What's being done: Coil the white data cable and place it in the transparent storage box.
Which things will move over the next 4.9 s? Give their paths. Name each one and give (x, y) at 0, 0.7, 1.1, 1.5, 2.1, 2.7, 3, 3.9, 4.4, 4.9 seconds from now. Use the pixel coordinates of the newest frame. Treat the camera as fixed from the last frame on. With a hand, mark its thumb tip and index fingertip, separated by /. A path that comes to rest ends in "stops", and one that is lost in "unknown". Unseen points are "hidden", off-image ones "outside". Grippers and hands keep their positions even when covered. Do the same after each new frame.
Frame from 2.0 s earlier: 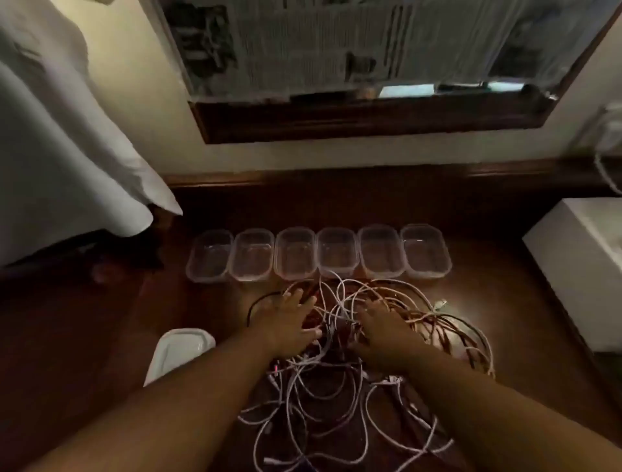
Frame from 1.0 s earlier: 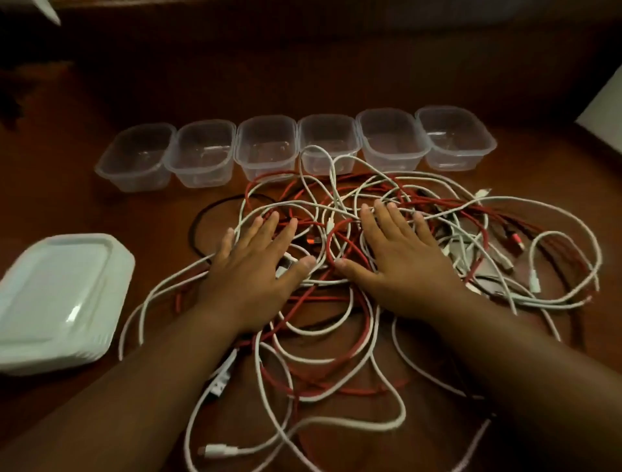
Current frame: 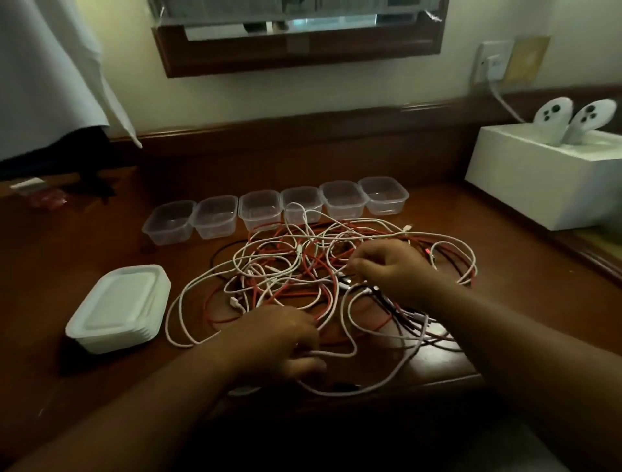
white data cable: (340, 277) (338, 251) (336, 221) (259, 262) (366, 196) (288, 286) (366, 178) (402, 175) (292, 276) (347, 179)
left hand: (327, 365)/(314, 354) (319, 286)/(316, 292) (285, 248)/(294, 265) (296, 198)/(296, 197) (304, 280)/(306, 288) (305, 243)/(294, 259) (305, 267)/(298, 281) (306, 275)/(304, 280) (297, 268)/(292, 275) (300, 277)/(299, 273)
right hand: (352, 262)/(347, 270) (363, 199)/(352, 220) (385, 179)/(361, 191) (290, 286)/(287, 252) (367, 190)/(351, 195) (307, 242)/(313, 257) (349, 167)/(320, 189) (366, 160)/(361, 177) (304, 247)/(312, 257) (324, 167)/(306, 188)

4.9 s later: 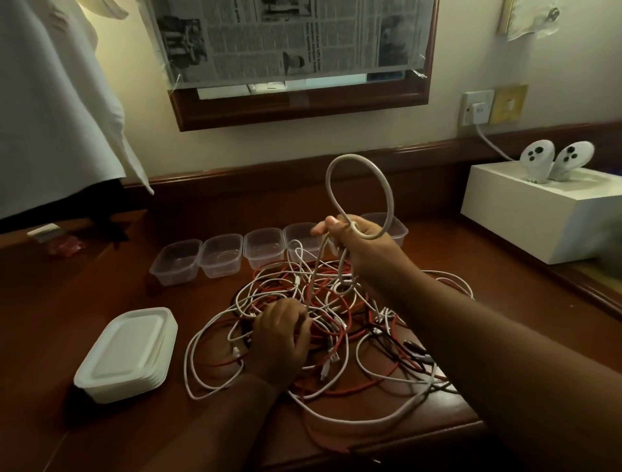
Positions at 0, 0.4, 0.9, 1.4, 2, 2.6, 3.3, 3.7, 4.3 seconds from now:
white data cable: (350, 226) (366, 217) (392, 210) (386, 259) (369, 317) (395, 394) (365, 378) (357, 271) (360, 288)
left hand: (307, 319)/(306, 314) (274, 279)/(279, 280) (368, 302)/(364, 279) (342, 223)/(343, 222) (363, 324)/(354, 323) (354, 298)/(332, 382) (333, 290)/(348, 306) (330, 332)/(351, 347) (327, 329)/(344, 344)
right hand: (329, 219)/(312, 237) (345, 208)/(339, 230) (374, 168)/(386, 197) (376, 252)/(365, 253) (350, 325)/(353, 343) (348, 331)/(353, 358) (298, 381)/(311, 426) (349, 215)/(328, 235) (346, 256)/(343, 273)

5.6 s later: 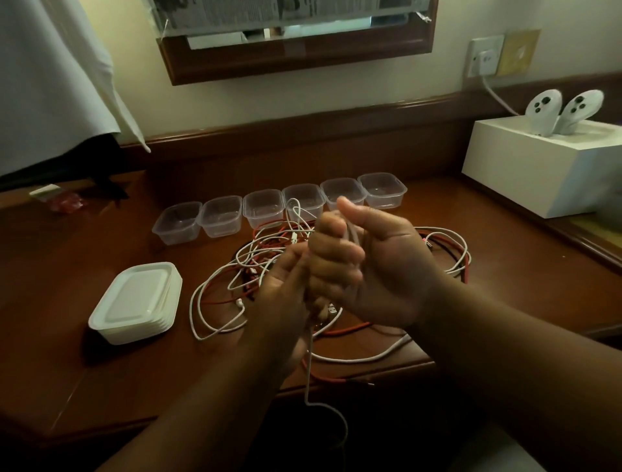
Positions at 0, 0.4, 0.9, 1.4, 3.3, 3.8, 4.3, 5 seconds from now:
white data cable: (350, 248) (360, 219) (343, 281) (328, 282) (356, 237) (323, 266) (361, 230) (344, 241)
left hand: (315, 244)/(329, 251) (335, 279)/(352, 285) (333, 253)/(338, 283) (317, 228)/(330, 267) (326, 249)/(346, 266) (326, 262)/(319, 258) (345, 270)/(365, 263) (314, 227)/(340, 254)
right hand: (329, 207)/(334, 236) (320, 232)/(328, 247) (319, 221)/(343, 296) (317, 223)/(299, 260) (345, 211)/(314, 203) (316, 222)/(334, 289) (373, 167)/(342, 218) (340, 189)/(356, 235)

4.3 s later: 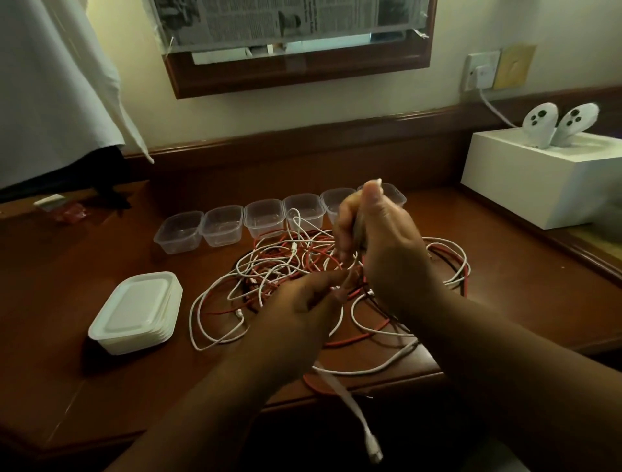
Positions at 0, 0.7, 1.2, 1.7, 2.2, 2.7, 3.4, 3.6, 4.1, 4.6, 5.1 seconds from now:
white data cable: (358, 243) (342, 255) (327, 267) (315, 270) (315, 240) (318, 232) (335, 228) (342, 222) (333, 219) (323, 230) (329, 224)
left hand: (342, 282)/(363, 276) (312, 240)/(338, 267) (299, 237)/(328, 243) (293, 240)/(317, 250) (291, 228)/(301, 226) (313, 226)/(318, 215) (307, 235)/(313, 224) (303, 231)/(318, 230) (311, 226)/(325, 223) (314, 228)/(326, 221) (328, 238)/(319, 219)
right hand: (370, 182)/(339, 232) (337, 204)/(352, 250) (316, 232)/(330, 269) (317, 239)/(319, 259) (320, 210)/(321, 230) (324, 216)/(331, 226) (344, 213)/(347, 222) (353, 206)/(349, 223) (345, 207)/(336, 218) (333, 217)/(326, 231) (341, 214)/(336, 228)

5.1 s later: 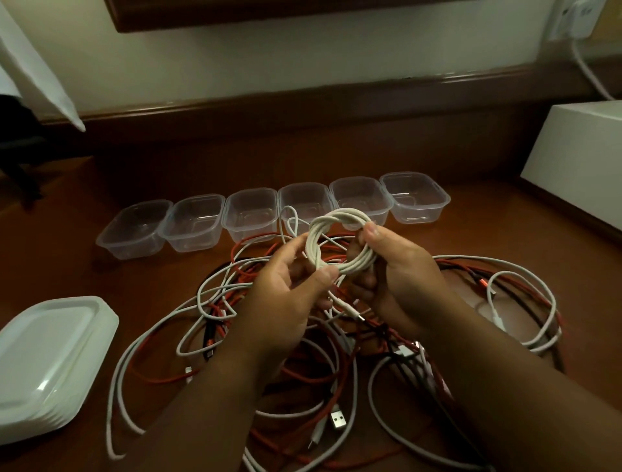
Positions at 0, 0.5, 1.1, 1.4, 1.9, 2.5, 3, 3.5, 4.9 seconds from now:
white data cable: (341, 242) (326, 242) (310, 264) (294, 269) (291, 277) (269, 246) (249, 230) (247, 186) (253, 213)
left hand: (338, 268)/(325, 231) (328, 264)/(311, 231) (288, 242)/(308, 249) (269, 245)/(289, 253) (269, 243)/(293, 255) (240, 218)/(264, 255) (221, 215)/(236, 204) (248, 236)/(245, 218) (256, 235)/(247, 217)
right hand: (362, 226)/(354, 250) (342, 238)/(322, 252) (324, 265)/(314, 277) (316, 284)/(303, 296) (296, 318)/(288, 310) (291, 231)/(294, 256) (267, 222)/(275, 232) (266, 180)/(270, 183) (255, 198)/(257, 196)

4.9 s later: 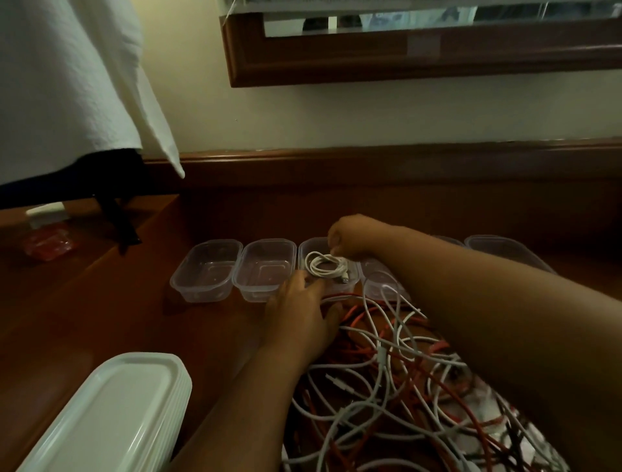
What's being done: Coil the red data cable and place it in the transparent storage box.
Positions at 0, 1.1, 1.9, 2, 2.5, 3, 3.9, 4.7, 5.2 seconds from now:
red data cable: hidden outside outside outside (546, 460) (525, 406) outside outside outside
left hand: (342, 300)/(329, 276) outside outside/(534, 448) outside/(535, 459) (460, 431)/(462, 434) (441, 422)/(444, 442) outside outside outside
right hand: (333, 252)/(333, 248) outside outside outside outside outside outside unknown

